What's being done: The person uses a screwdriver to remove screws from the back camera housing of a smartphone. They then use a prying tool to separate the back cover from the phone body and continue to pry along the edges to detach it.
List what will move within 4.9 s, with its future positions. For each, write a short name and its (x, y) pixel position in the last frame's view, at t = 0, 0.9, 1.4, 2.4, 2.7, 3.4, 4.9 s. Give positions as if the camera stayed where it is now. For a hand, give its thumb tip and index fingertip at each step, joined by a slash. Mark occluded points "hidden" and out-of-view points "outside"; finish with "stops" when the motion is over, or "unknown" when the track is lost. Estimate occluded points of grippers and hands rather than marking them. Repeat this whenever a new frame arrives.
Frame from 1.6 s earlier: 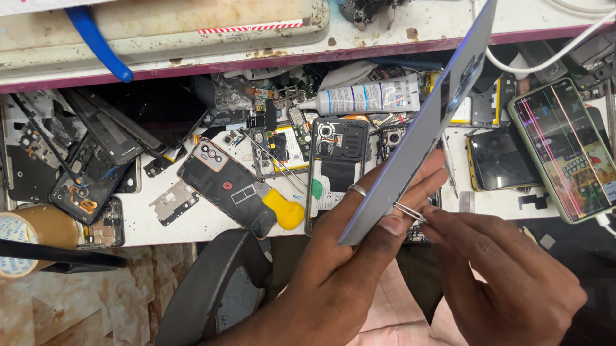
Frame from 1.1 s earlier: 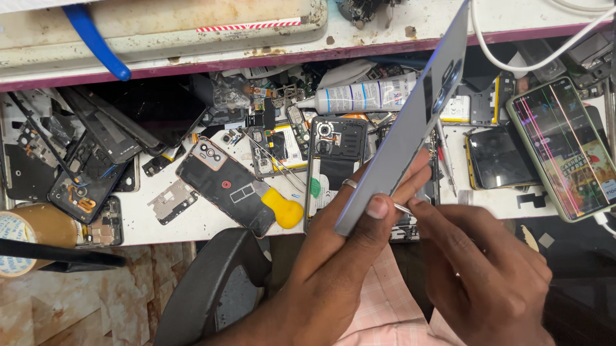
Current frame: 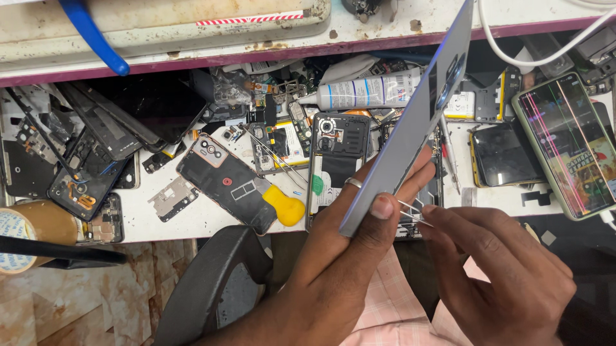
grey-blue phone back cover: (409, 125) (416, 129) (429, 130) (434, 138) (435, 138) (441, 144) (441, 141)
metal tweezers: (418, 215) (431, 227) (438, 230) (442, 233) (433, 224) (445, 235) (435, 226)
left hand: (382, 198)/(410, 146) (388, 201)/(415, 144) (391, 206)/(423, 152) (395, 210)/(424, 160) (396, 210)/(425, 167) stops
right hand: (429, 228)/(434, 208) (427, 234)/(452, 214) (426, 237)/(452, 211) (431, 243)/(454, 220) (453, 232)/(449, 218) (438, 242)/(453, 223) (447, 235)/(447, 216)

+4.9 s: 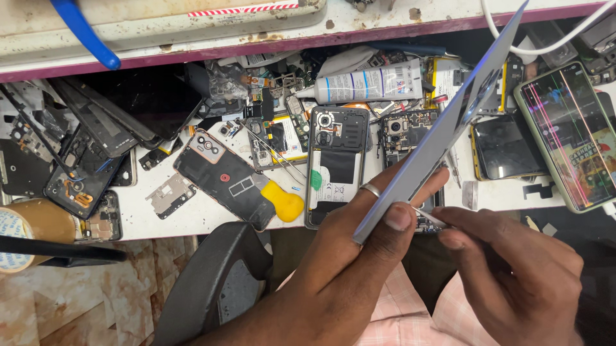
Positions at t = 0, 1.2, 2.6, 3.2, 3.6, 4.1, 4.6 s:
grey-blue phone back cover: (441, 133) (425, 126) (431, 126) (439, 129) (454, 129) (456, 130) (463, 133)
metal tweezers: (435, 220) (422, 210) (417, 211) (423, 217) stops
left hand: (399, 206)/(427, 158) (387, 199)/(413, 155) (390, 203)/(413, 155) (407, 202)/(423, 151) (412, 207)/(422, 152) (412, 208)/(421, 154) (418, 215)/(423, 158)
right hand: (447, 229)/(448, 210) (430, 227)/(437, 202) (433, 225)/(431, 212) (426, 230)/(430, 214) (431, 239)/(424, 229) (424, 241)/(406, 229) (435, 235)/(416, 221)

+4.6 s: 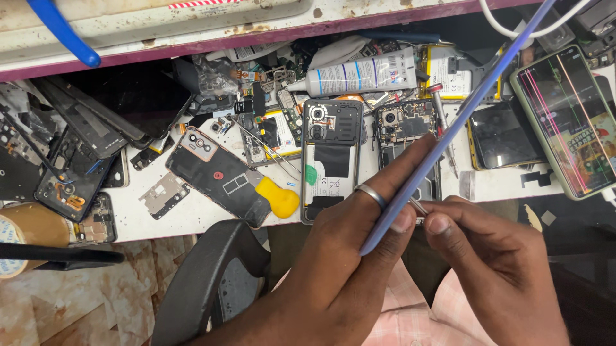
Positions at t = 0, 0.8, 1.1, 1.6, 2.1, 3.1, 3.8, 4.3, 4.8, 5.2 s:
grey-blue phone back cover: (458, 123) (464, 124) (469, 127) (465, 126) (474, 129) (470, 127) (475, 134) (464, 133) (460, 132) (459, 133)
metal tweezers: (422, 210) (435, 221) (431, 218) (426, 212) (435, 218) (444, 223) (441, 216) (446, 222) (432, 216) (432, 213)
left hand: (414, 209)/(418, 149) (411, 221)/(419, 149) (420, 218)/(427, 173) (410, 222)/(416, 145) (421, 220)/(419, 146) (419, 219)/(421, 145) (428, 218)/(423, 143) (419, 221)/(415, 149) (414, 213)/(415, 148) (409, 224)/(417, 151)
right hand: (433, 227)/(414, 213) (422, 226)/(419, 215) (416, 225)/(410, 205) (429, 227)/(421, 214) (425, 225)/(425, 200) (428, 229)/(425, 206) (430, 226)/(433, 203) (433, 224)/(449, 210) (437, 232)/(441, 210) (445, 225)/(435, 211)

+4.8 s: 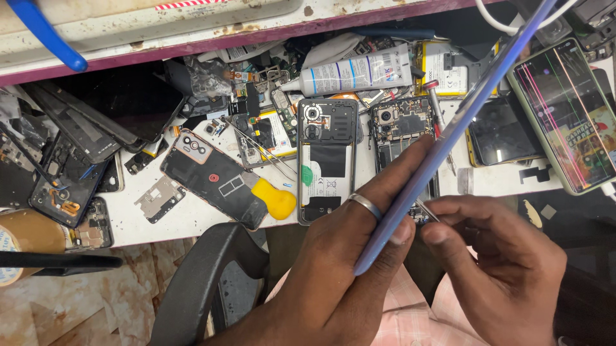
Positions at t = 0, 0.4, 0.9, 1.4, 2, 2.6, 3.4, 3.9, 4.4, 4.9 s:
grey-blue phone back cover: (455, 130) (455, 131) (456, 132) (451, 131) (455, 128) (453, 132) (429, 126) (435, 124) (439, 126) (451, 130)
metal tweezers: (430, 214) (430, 211) (432, 211) (431, 206) (431, 214) (430, 209) (421, 202) (417, 200) (431, 206) (425, 205)
left hand: (410, 214)/(410, 147) (406, 224)/(414, 149) (414, 217)/(412, 147) (407, 214)/(414, 153) (410, 216)/(424, 169) (412, 217)/(419, 155) (389, 212)/(409, 147) (392, 214)/(409, 147) (396, 218)/(409, 154) (406, 215)/(409, 156)
right hand: (435, 230)/(439, 208) (444, 223)/(434, 209) (442, 219)/(435, 202) (447, 217)/(440, 202) (441, 221)/(435, 211) (446, 218)/(443, 201) (427, 218)/(432, 197) (429, 215)/(425, 195) (425, 217)/(434, 200) (433, 217)/(429, 203)

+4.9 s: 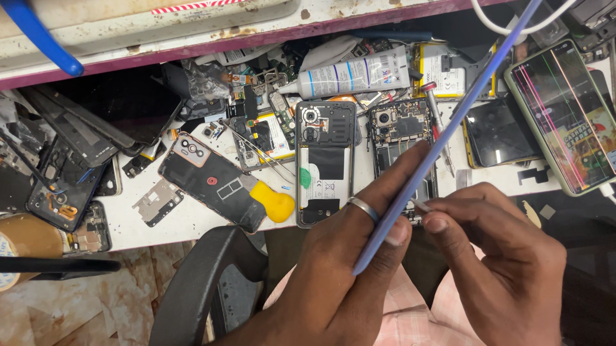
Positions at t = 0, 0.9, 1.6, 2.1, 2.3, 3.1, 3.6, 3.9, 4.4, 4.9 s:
grey-blue phone back cover: (449, 133) (452, 134) (430, 131) (447, 137) (445, 138) (401, 129) (385, 128) (378, 128) (374, 124) (376, 137)
metal tweezers: (424, 207) (456, 203) (420, 203) (439, 217) (425, 206) (450, 218) hidden hidden hidden hidden
left hand: (404, 218)/(407, 158) (409, 220)/(411, 155) (389, 220)/(409, 153) (409, 216)/(411, 155) (408, 217)/(410, 153) (375, 203)/(399, 159) (366, 194)/(382, 148) (364, 187)/(381, 149) (360, 183)/(375, 148) (368, 185)/(384, 182)
right hand: (432, 219)/(428, 205) (444, 221)/(435, 193) (436, 219)/(434, 200) (428, 221)/(432, 203) (431, 223)/(419, 202) (448, 239)/(436, 207) (457, 237)/(459, 229) (484, 213)/(489, 186) (497, 201)/(501, 196) (505, 184)/(510, 168)

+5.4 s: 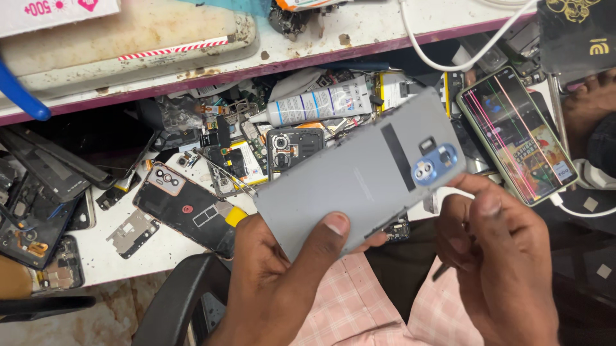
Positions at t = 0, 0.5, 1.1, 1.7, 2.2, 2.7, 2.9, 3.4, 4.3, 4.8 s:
grey-blue phone back cover: (358, 178) (370, 204) (321, 193) (325, 202) (331, 210) (344, 217) (343, 217) (319, 220) (342, 220) (313, 220)
metal tweezers: (443, 269) (407, 273) (392, 245) (376, 214) (365, 212) (364, 219) (360, 223) (367, 220) (373, 227) (376, 231)
left hand: (341, 213)/(360, 194) (370, 254)/(382, 218) (336, 224)/(362, 199) (342, 225)/(342, 193) (347, 228)/(362, 216) (345, 235)/(357, 219) (351, 233)/(355, 226) (341, 225)/(358, 189) (338, 238)/(336, 197) (342, 240)/(354, 208)
right hand: (486, 195)/(439, 186) (464, 194)/(439, 202) (418, 234)/(410, 203) (401, 226)/(387, 200) (397, 234)/(378, 203) (397, 243)/(377, 211) (397, 247)/(374, 213) (392, 235)/(380, 216) (354, 242)/(347, 220) (382, 239)/(385, 214)

